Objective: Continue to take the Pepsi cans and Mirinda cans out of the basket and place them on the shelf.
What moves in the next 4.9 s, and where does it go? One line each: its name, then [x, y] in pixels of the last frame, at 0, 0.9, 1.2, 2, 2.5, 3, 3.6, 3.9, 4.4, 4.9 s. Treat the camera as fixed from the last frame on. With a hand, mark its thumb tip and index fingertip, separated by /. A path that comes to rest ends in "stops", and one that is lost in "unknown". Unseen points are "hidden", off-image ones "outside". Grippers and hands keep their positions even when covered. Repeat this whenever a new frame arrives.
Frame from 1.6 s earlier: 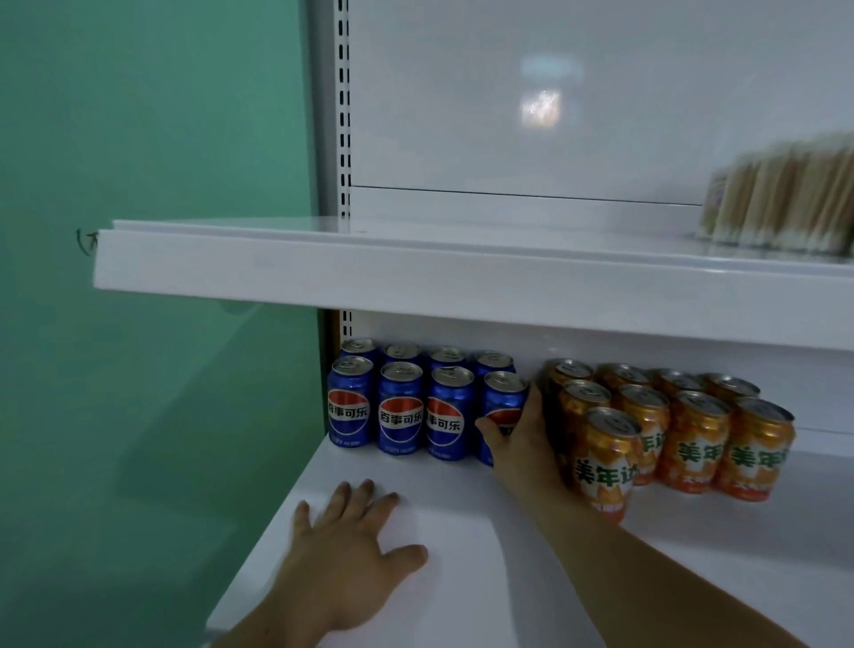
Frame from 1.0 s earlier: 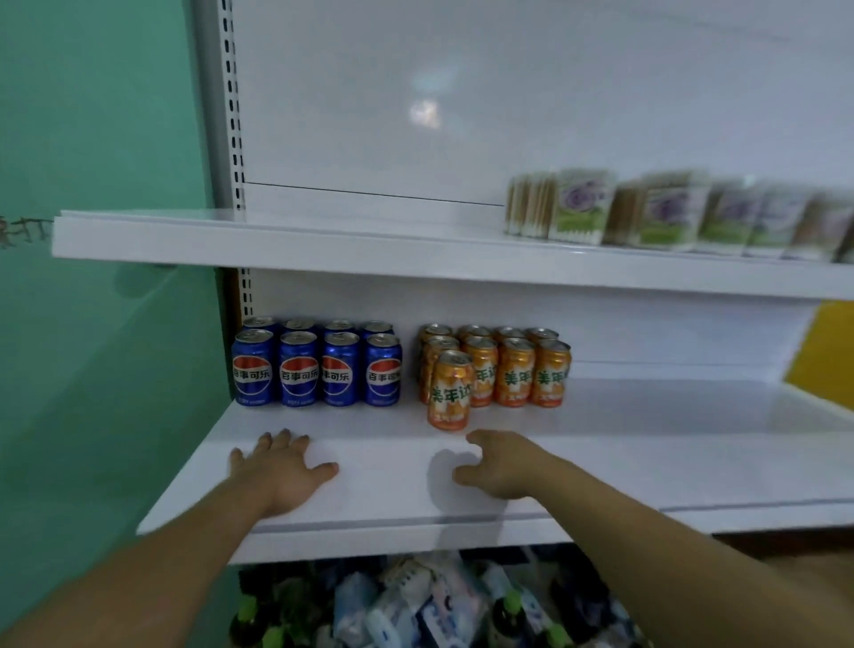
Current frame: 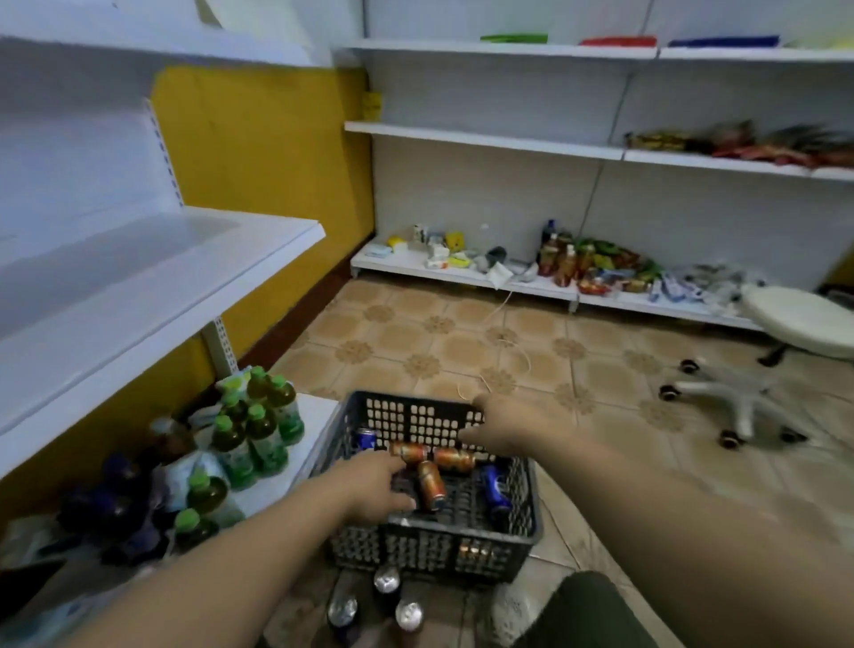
orange Mirinda can: [431, 484] [425, 468] [430, 481] [358, 396] [40, 345] outside outside outside outside outside
left hand: [420, 500]/[405, 460] [349, 465]/[342, 436] [351, 468]/[344, 443] [334, 396]/[341, 406] [29, 340]/[14, 326] unknown
right hand: [459, 429]/[472, 417] [423, 472]/[432, 469] [421, 493]/[444, 476] [346, 401]/[368, 376] [42, 411]/[89, 332] outside outside outside outside outside

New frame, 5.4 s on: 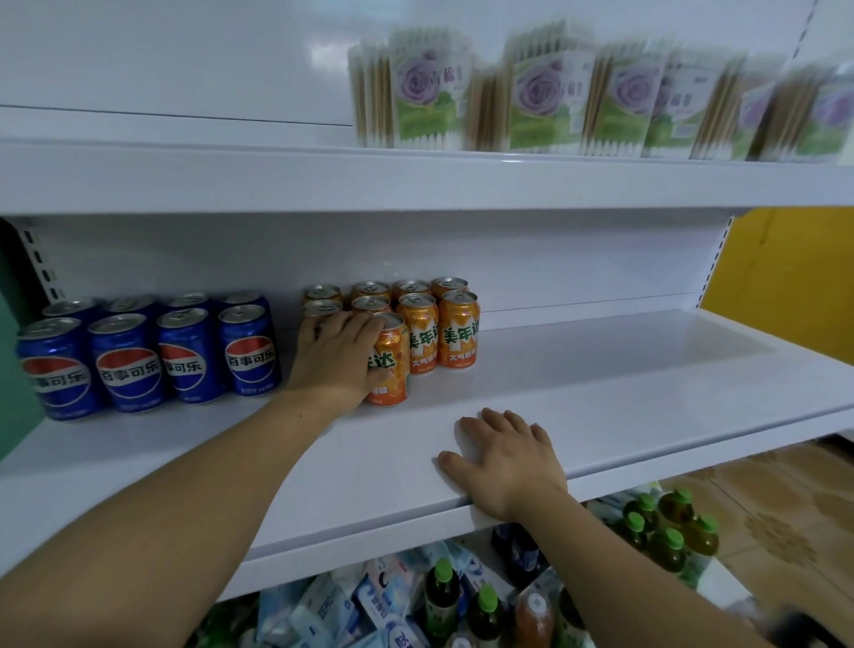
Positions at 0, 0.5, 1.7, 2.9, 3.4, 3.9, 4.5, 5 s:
blue Pepsi can: outside outside outside outside outside [849, 557] [467, 437] [121, 479]
left hand: [392, 362]/[382, 311] [457, 413]/[451, 364] outside outside/[733, 639] outside/[723, 643] [829, 541]/[800, 517] [487, 429]/[469, 347] [160, 474]/[143, 395]
right hand: [443, 447]/[458, 422] [525, 465]/[546, 459] outside outside outside [832, 596]/outside [469, 518]/[498, 423] [259, 504]/[315, 454]

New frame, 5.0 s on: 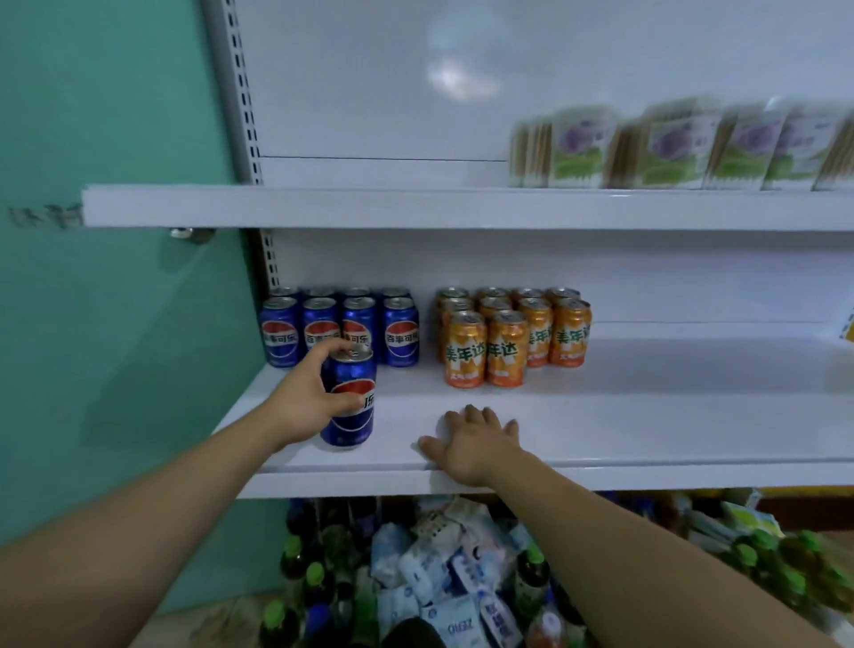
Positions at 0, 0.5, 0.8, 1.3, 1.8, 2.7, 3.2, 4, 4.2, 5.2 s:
blue Pepsi can: [348, 397] [307, 386] [276, 364] [279, 351] [277, 348] hidden hidden hidden hidden hidden
left hand: [366, 399]/[359, 347] [314, 398]/[305, 342] [278, 373]/[271, 326] [282, 358]/[263, 313] [289, 368]/[260, 313] outside outside outside outside outside
right hand: [417, 437]/[449, 414] [387, 438]/[415, 420] [388, 436]/[414, 407] [388, 434]/[413, 405] [388, 436]/[413, 408] outside outside outside outside outside

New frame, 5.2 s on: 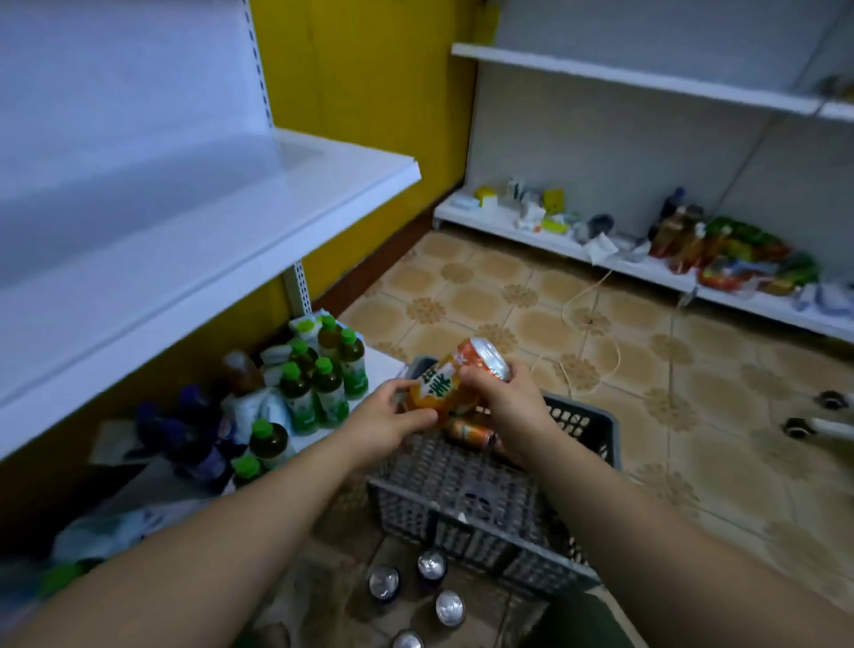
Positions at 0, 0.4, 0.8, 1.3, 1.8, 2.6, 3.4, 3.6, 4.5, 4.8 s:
orange Mirinda can: [456, 377] [275, 327] [82, 460] outside hidden outside outside stops
left hand: [436, 413]/[421, 386] [242, 303]/[223, 247] [126, 372]/[73, 277] outside outside outside outside outside [442, 483]/[425, 423] [431, 448]/[417, 411]
right hand: [457, 372]/[479, 362] [299, 388]/[357, 304] [89, 304]/[139, 314] outside unknown

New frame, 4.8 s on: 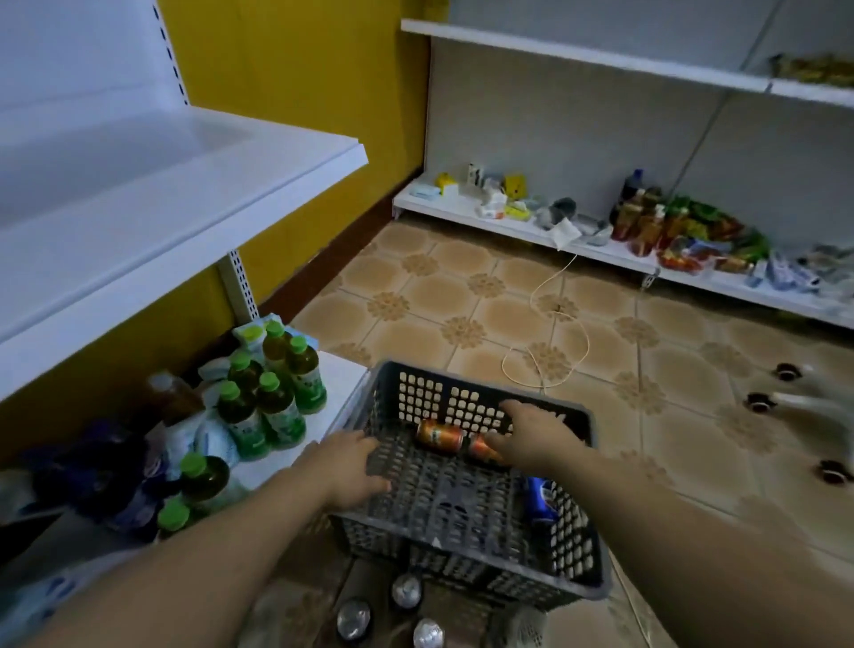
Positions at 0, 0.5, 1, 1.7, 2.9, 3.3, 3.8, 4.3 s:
orange Mirinda can: [440, 437] [440, 437] [434, 436] [407, 363] hidden hidden hidden hidden
left hand: [395, 480]/[377, 433] [389, 445]/[363, 400] [390, 443]/[360, 398] [412, 401]/[398, 381] unknown
right hand: [480, 430]/[500, 400] [435, 429]/[445, 417] [430, 450]/[437, 425] [404, 365]/[414, 345] unknown

